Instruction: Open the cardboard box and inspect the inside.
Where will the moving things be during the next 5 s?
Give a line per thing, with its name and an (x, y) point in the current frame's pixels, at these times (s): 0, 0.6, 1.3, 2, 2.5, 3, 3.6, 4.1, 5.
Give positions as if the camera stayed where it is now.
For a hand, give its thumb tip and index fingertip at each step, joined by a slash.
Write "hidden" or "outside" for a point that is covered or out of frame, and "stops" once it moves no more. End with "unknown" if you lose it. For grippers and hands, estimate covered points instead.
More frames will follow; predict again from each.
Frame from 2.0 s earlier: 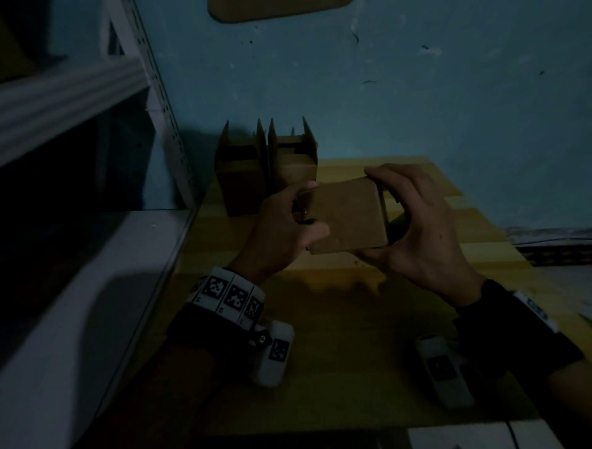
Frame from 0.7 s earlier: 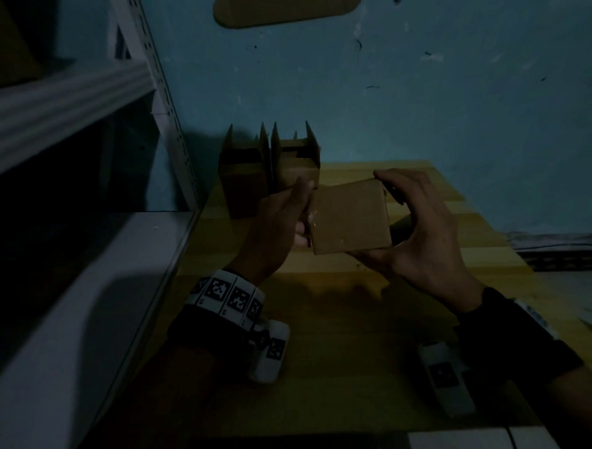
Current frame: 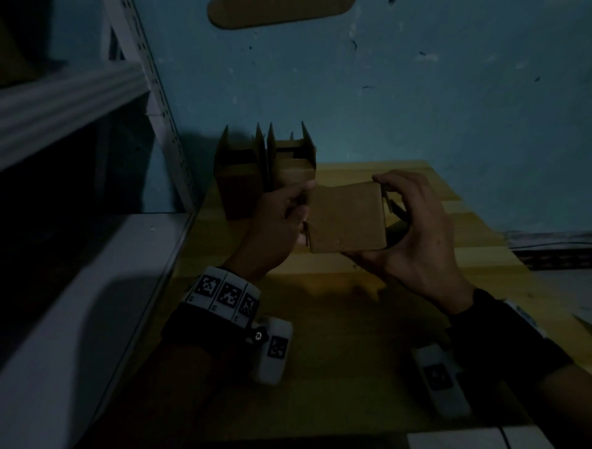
left hand: (302, 207)/(313, 179) (317, 183)/(319, 191) (319, 213)/(321, 216) (334, 219)/(316, 227) (320, 220)/(314, 228) (341, 222)/(310, 233) (310, 209)/(314, 219) (322, 220)/(320, 226) (328, 218)/(320, 230)
right hand: (345, 248)/(378, 182) (344, 246)/(383, 177) (341, 249)/(381, 181) (339, 253)/(378, 183) (338, 254)/(376, 183) (341, 255)/(379, 182) (348, 259)/(382, 184) stops

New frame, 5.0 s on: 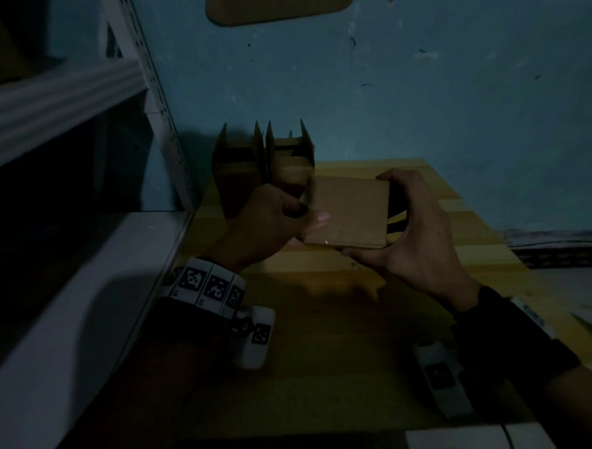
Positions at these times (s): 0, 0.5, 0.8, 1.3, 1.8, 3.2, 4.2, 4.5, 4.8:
left hand: (325, 216)/(318, 228) (307, 217)/(308, 227) (315, 219)/(313, 226) (315, 218)/(309, 234) (330, 228)/(311, 235) (315, 221)/(308, 229) (318, 220)/(322, 186) (314, 211)/(312, 202) (318, 212)/(312, 205)
right hand: (341, 258)/(378, 181) (342, 258)/(375, 183) (341, 258)/(374, 183) (337, 258)/(372, 185) (340, 258)/(373, 183) (336, 252)/(371, 184) (352, 249)/(385, 169) (352, 251)/(383, 172) (354, 251)/(383, 174)

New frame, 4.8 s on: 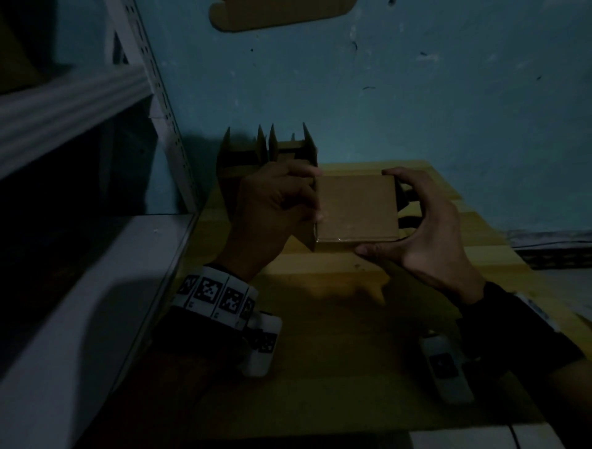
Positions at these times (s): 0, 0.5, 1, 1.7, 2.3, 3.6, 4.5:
small brown cardboard box: (354, 211) (355, 211) (351, 216) (368, 212) (356, 212) (326, 207) (333, 203)
strip of clear tape: hidden hidden hidden hidden hidden (342, 246) (354, 231)
left hand: (322, 214)/(316, 208) (311, 199)/(313, 182) (318, 192)/(317, 208) (332, 185)/(334, 205) (318, 203)/(319, 199) (335, 240)/(325, 222) (294, 251)/(290, 213)
right hand: (357, 252)/(385, 176) (358, 251)/(388, 175) (353, 259)/(381, 177) (371, 253)/(388, 187) (362, 255)/(381, 189) (369, 213)/(364, 186) (366, 227)/(368, 184)

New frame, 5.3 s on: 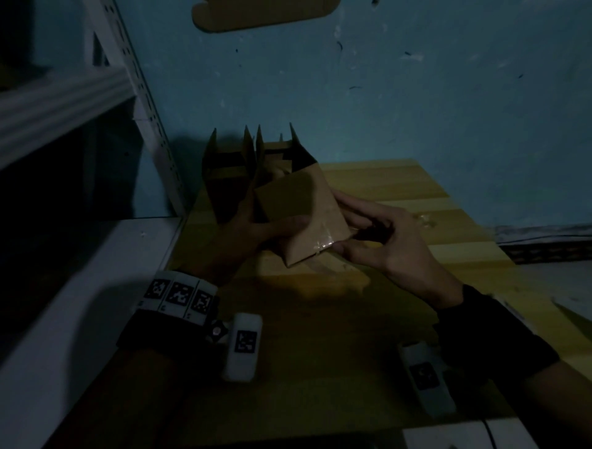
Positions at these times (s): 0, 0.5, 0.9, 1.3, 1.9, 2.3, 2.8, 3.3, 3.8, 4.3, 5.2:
small brown cardboard box: (301, 207) (308, 206) (312, 213) (312, 211) (304, 208) (310, 211) (311, 213) (311, 211) (303, 212) (309, 215) (308, 212)
right hand: (338, 249)/(341, 193) (343, 244)/(344, 191) (330, 253)/(335, 195) (332, 248)/(333, 193) (332, 247)/(332, 196) (325, 244)/(317, 204) (325, 243)/(320, 197) (331, 252)/(320, 199) (333, 227)/(318, 206) (336, 235)/(316, 201) (329, 223)/(321, 197)

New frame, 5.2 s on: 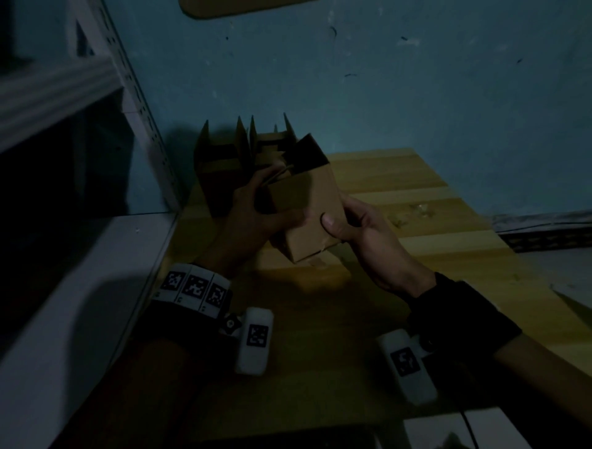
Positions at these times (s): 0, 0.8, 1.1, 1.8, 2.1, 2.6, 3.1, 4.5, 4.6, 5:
small brown cardboard box: (303, 204) (299, 202) (297, 201) (302, 202) (285, 195) (281, 210) (281, 222) (252, 201) (250, 200) (271, 200)
strip of clear tape: (325, 240) (320, 240) (319, 238) (328, 240) (318, 221) (325, 218) (323, 225) (330, 205) (325, 205) (331, 218)
left hand: (309, 215)/(284, 168) (305, 212)/(283, 169) (304, 210)/(282, 168) (317, 211)/(284, 168) (286, 185)/(275, 176) (266, 184)/(267, 175) (266, 186)/(277, 179) unknown
right hand: (325, 214)/(317, 187) (326, 223)/(315, 185) (325, 222)/(312, 185) (330, 226)/(312, 182) (305, 256)/(318, 180) (317, 232)/(333, 208) (321, 222)/(329, 225) (366, 209)/(353, 195) (358, 217)/(346, 206) (355, 176)/(332, 242)

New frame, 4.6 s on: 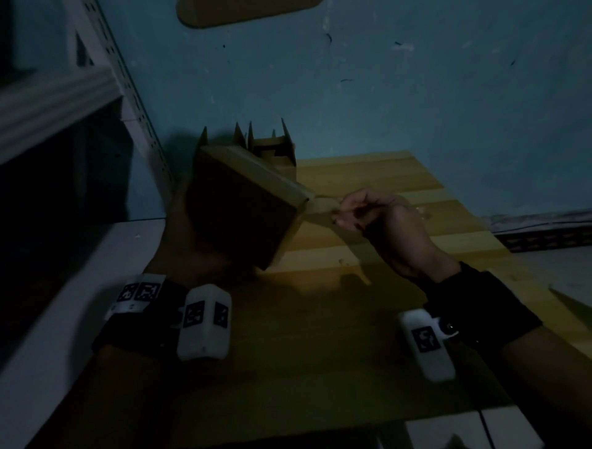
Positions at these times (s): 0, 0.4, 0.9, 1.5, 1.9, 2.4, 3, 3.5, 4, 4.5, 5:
small brown cardboard box: (248, 206) (269, 205) (256, 208) (265, 216) (268, 219) (267, 217) (272, 219) (274, 218) (275, 231) (269, 236) (267, 236)
strip of clear tape: (322, 209) (328, 222) (326, 215) (331, 222) (333, 224) (334, 224) (328, 233) (329, 234) (331, 263) (328, 253) (346, 238)
left hand: (209, 172)/(244, 190) (213, 171)/(265, 177) (202, 173)/(258, 180) (219, 173)/(257, 180) (221, 175)/(262, 182) (217, 174)/(257, 180) (224, 177)/(262, 186) (228, 173)/(264, 187) (242, 177)/(262, 189) (240, 181)/(255, 190) (234, 185)/(247, 194)
right hand: (355, 220)/(343, 210) (351, 181)/(330, 246) (343, 216)/(358, 235) (346, 207)/(346, 219) (340, 200)/(343, 214) (347, 215)/(341, 214) (319, 239)/(335, 235) (321, 240)/(337, 230) (327, 269)/(342, 255) (322, 249)/(331, 242) (327, 232)/(338, 235)

